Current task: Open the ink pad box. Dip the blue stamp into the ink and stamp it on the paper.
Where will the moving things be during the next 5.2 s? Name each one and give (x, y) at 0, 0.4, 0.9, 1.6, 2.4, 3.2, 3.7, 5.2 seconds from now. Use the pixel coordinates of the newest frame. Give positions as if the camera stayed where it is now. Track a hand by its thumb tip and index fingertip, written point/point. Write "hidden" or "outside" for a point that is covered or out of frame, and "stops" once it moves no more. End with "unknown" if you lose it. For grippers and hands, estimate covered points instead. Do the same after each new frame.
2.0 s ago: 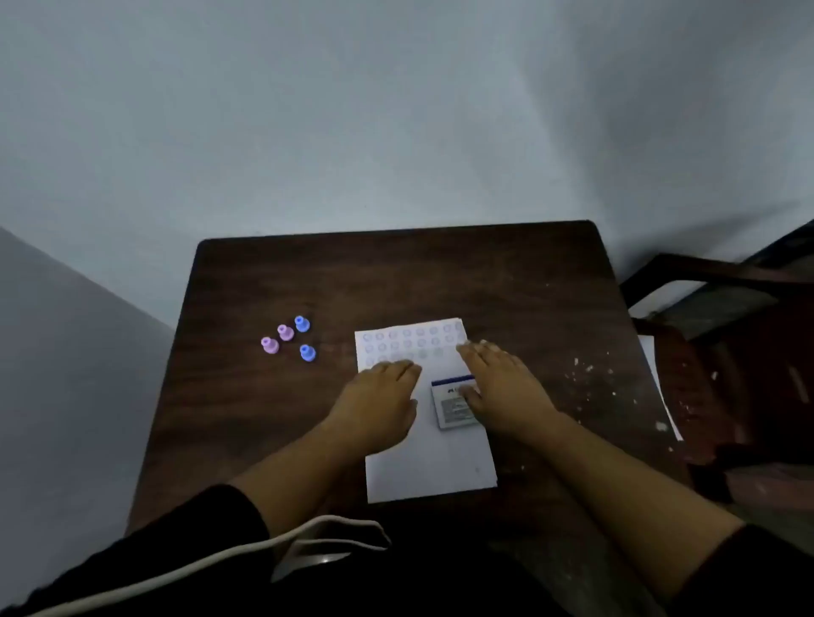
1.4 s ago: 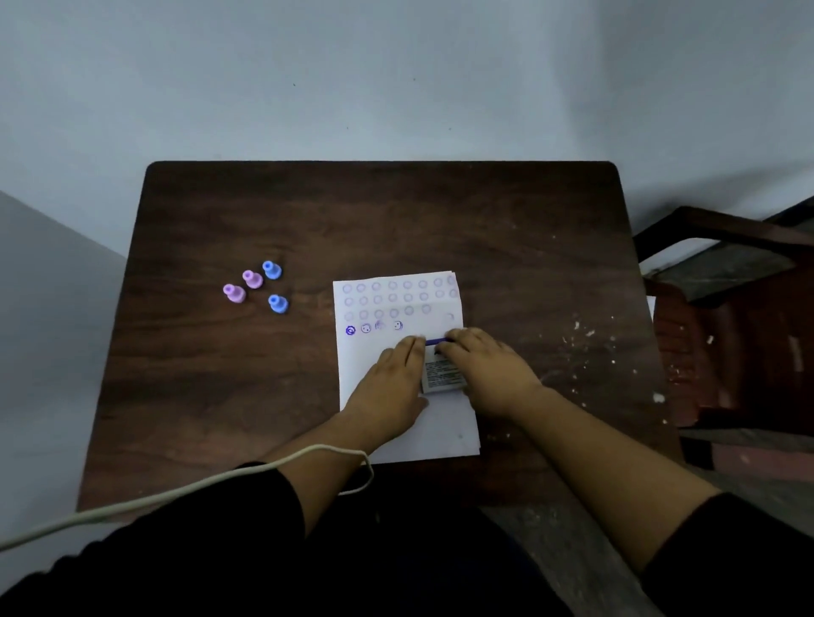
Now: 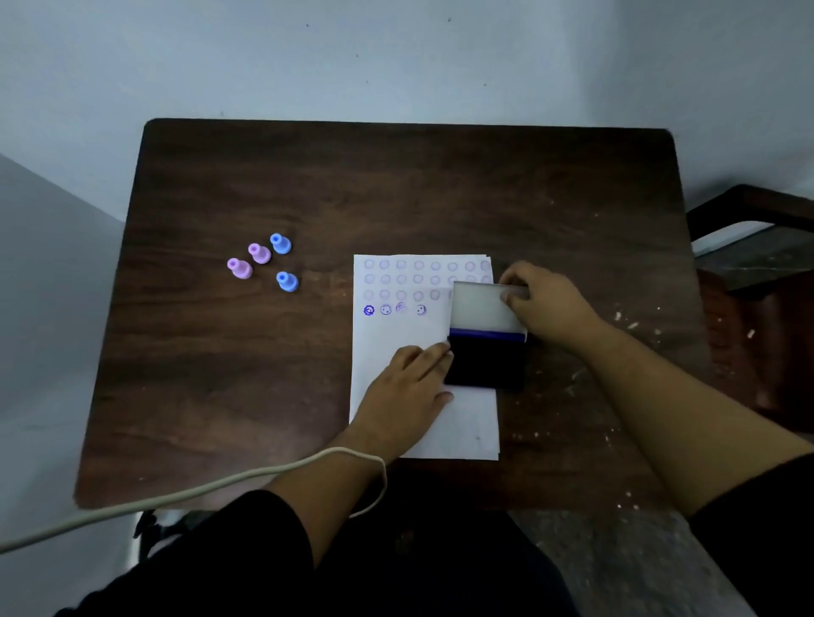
ink pad box: (487, 337) (486, 339) (467, 357) (467, 357) (480, 369) (482, 359) (480, 355) (488, 354)
blue stamp: (287, 281) (287, 281) (287, 281) (330, 277) (487, 356) (469, 345) (469, 342) (433, 343)
left hand: (447, 392)/(444, 352) (446, 387)/(444, 350) (447, 388)/(446, 353) (449, 391)/(445, 354) (454, 394)/(448, 368) (459, 387)/(449, 363) (406, 326)/(409, 326) (413, 372)/(404, 303)
right hand: (507, 295)/(504, 287) (503, 297)/(503, 285) (319, 271)/(308, 258) (336, 276)/(321, 270) (495, 355)/(487, 353) (470, 350)/(463, 335) (468, 348)/(462, 336) (429, 349)/(435, 340)

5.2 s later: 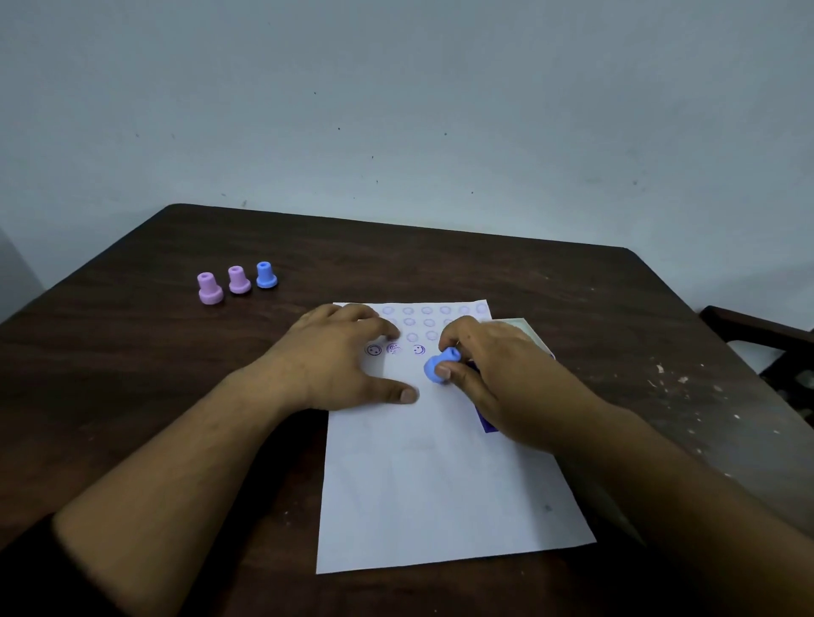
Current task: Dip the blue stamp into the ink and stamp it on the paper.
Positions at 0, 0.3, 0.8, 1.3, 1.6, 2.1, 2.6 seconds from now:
ink pad box: (519, 371) (522, 383) (540, 399) (569, 374) stops
blue stamp: (441, 366) (474, 362) (469, 342) (441, 342) stops
right hand: (438, 364)/(445, 356) (471, 359)/(479, 358) (470, 342)/(462, 331) (445, 344)/(446, 331) (441, 348)/(442, 336) (443, 345)/(442, 331) (443, 341)/(442, 333)

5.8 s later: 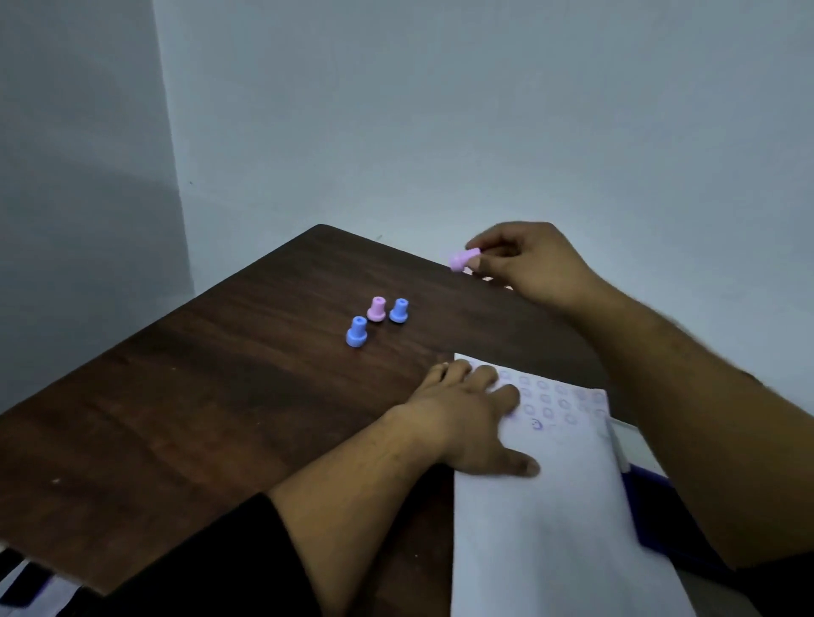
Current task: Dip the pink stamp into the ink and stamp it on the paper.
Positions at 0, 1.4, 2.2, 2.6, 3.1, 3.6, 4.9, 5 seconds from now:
pink stamp: (466, 261) (673, 494) (671, 493) (678, 490) (606, 410) (497, 433) stops
left hand: (536, 467)/(514, 402) (549, 470)/(525, 408) (501, 491)/(516, 396) (510, 493)/(518, 398) (516, 495)/(525, 395) (475, 471)/(490, 378) stops
right hand: (468, 261)/(467, 255) (662, 488)/(669, 480) (658, 486)/(664, 484) (667, 485)/(678, 475) (592, 400)/(606, 388) (489, 424)/(497, 421) (489, 426)/(490, 419) (489, 426)/(490, 420)

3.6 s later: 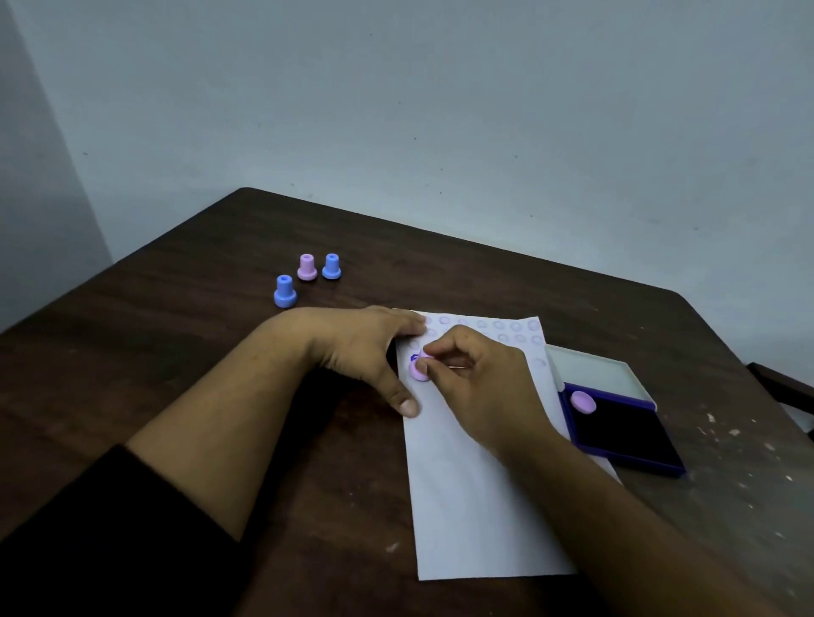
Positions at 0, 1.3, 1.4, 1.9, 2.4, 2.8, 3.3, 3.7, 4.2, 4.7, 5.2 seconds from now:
pink stamp: (421, 368) (421, 372) (422, 371) (428, 372) (487, 320) (560, 286) (720, 378) (738, 383) (743, 385) (679, 369) (492, 321)
round pink stamp cap: (582, 402) (582, 402) (582, 402) (582, 402) (582, 402) (582, 402) (582, 402) (588, 403) (597, 399) (356, 336) (232, 341)
left hand: (409, 409)/(424, 321) (412, 411)/(424, 320) (411, 410)/(424, 319) (413, 410)/(433, 324) (411, 410)/(429, 319) (411, 410)/(429, 319) (500, 360)/(505, 332) (602, 398)/(603, 390) (611, 396)/(599, 386) (363, 346)/(379, 346) (243, 348)/(248, 346)
right hand: (421, 363)/(427, 359) (421, 366)/(422, 359) (421, 365)/(422, 360) (421, 365)/(423, 360) (494, 309)/(485, 305) (567, 276)/(550, 281) (702, 375)/(712, 376) (711, 368)/(721, 383) (714, 366)/(722, 382) (662, 380)/(658, 369) (487, 328)/(494, 322)

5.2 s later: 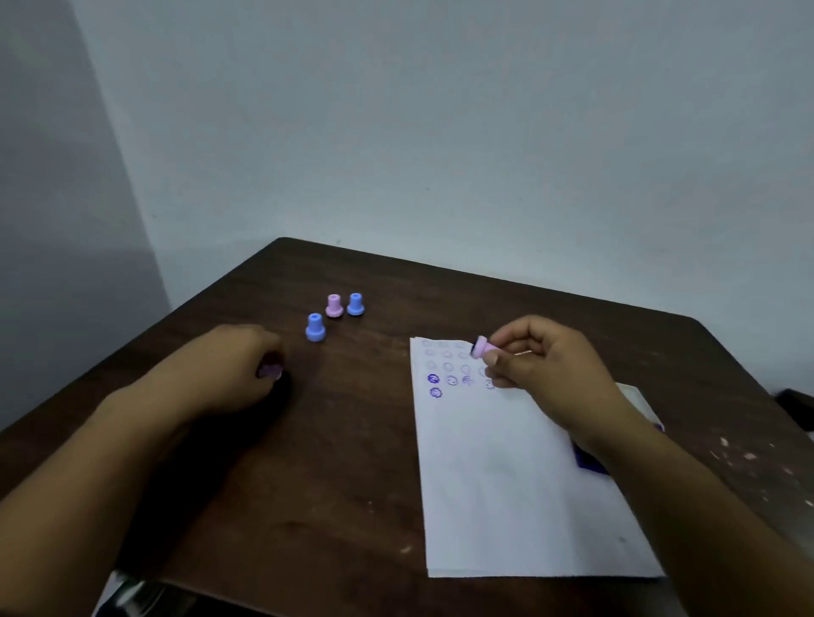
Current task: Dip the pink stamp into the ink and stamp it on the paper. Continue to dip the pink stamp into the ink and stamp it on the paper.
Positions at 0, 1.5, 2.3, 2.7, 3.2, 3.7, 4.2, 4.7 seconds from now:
blue stamp: (315, 327) (311, 328) (311, 317) (315, 321) (298, 328) (303, 337) stops
pink stamp: (483, 349) (277, 347) stops
pink stamp: (334, 305) (334, 305) (334, 305) (334, 305) (334, 305) (334, 305) (332, 307) (388, 294)
left hand: (279, 377)/(283, 375) (251, 328)/(270, 313) (288, 353)/(290, 328) (292, 342)/(284, 313) (303, 337)/(289, 325) (312, 348)/(296, 320) (309, 337)/(320, 318) (306, 326)/(308, 285)
right hand: (486, 356)/(492, 350) (314, 336)/(299, 323) (318, 307)/(319, 310) (322, 314)/(321, 312) (311, 330)/(307, 315) (333, 311)/(314, 301) (330, 303)/(323, 306) (380, 297)/(382, 283)

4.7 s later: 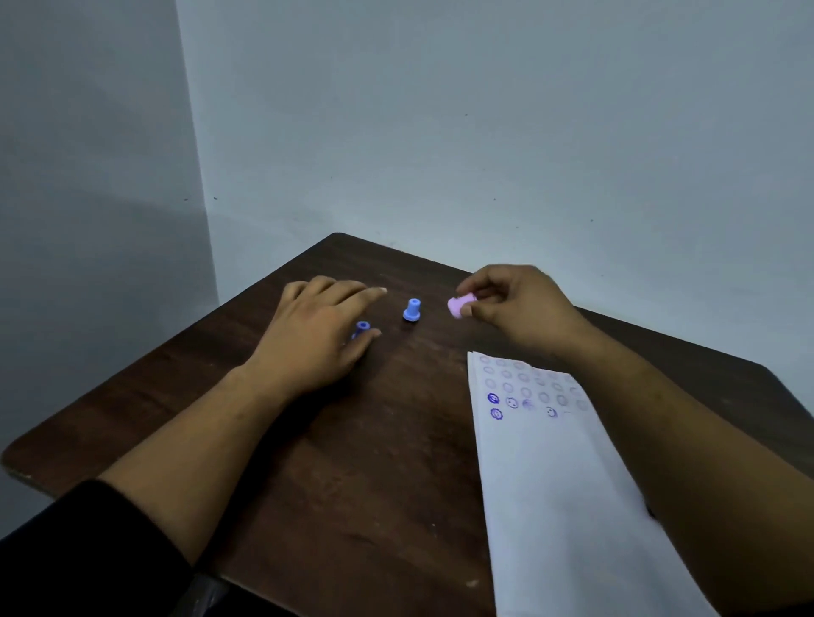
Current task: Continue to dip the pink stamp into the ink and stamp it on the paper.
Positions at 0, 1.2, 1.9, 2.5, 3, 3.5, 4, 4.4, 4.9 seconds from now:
pink stamp: (462, 305) (697, 469) (677, 471) (677, 471) (678, 471) (592, 406) (532, 422) stops
left hand: (375, 329)/(381, 287) (501, 436)/(497, 381) (508, 446)/(499, 388) stops
right hand: (457, 309)/(459, 294) (679, 469)/(690, 457) (663, 467)/(685, 464) (675, 469)/(673, 459) (668, 470)/(680, 462) (578, 409)/(599, 393) (526, 421)/(531, 406) (527, 423)/(530, 412) (526, 422)/(529, 415)

